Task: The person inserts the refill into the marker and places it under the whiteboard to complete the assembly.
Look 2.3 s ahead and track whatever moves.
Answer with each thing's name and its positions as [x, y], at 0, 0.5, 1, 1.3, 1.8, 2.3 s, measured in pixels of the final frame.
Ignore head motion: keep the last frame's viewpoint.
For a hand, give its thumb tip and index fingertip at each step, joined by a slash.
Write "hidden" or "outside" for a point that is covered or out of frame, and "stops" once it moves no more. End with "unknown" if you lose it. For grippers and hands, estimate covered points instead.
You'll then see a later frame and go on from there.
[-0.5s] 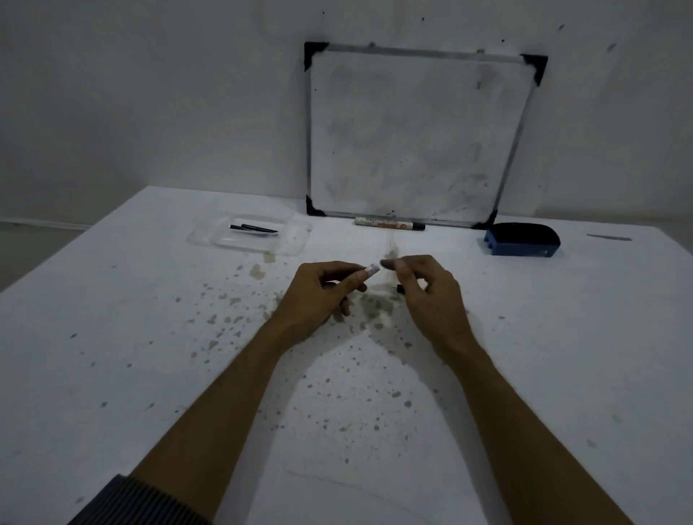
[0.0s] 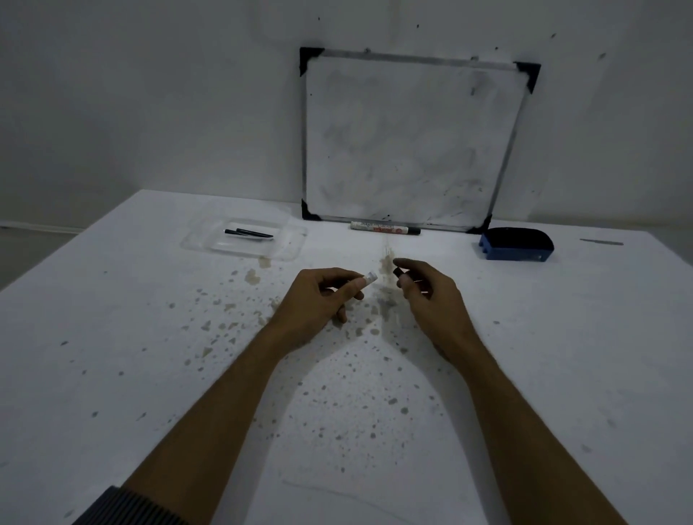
white marker with black cap: [346, 291] [345, 296] [344, 296] [344, 299] [349, 283] [390, 264]
small black marker end plug: [398, 273] [384, 279] [382, 281] [382, 283] [357, 236] [369, 236]
left hand: [360, 280]/[364, 279] [365, 287]/[367, 279] [365, 287]/[366, 280] [364, 284]/[369, 294] [355, 252]/[366, 261] [372, 248]/[374, 251]
right hand: [402, 278]/[395, 263] [394, 275]/[387, 262] [390, 280]/[380, 266] [390, 280]/[378, 270] [408, 258]/[406, 243] [390, 270]/[397, 257]

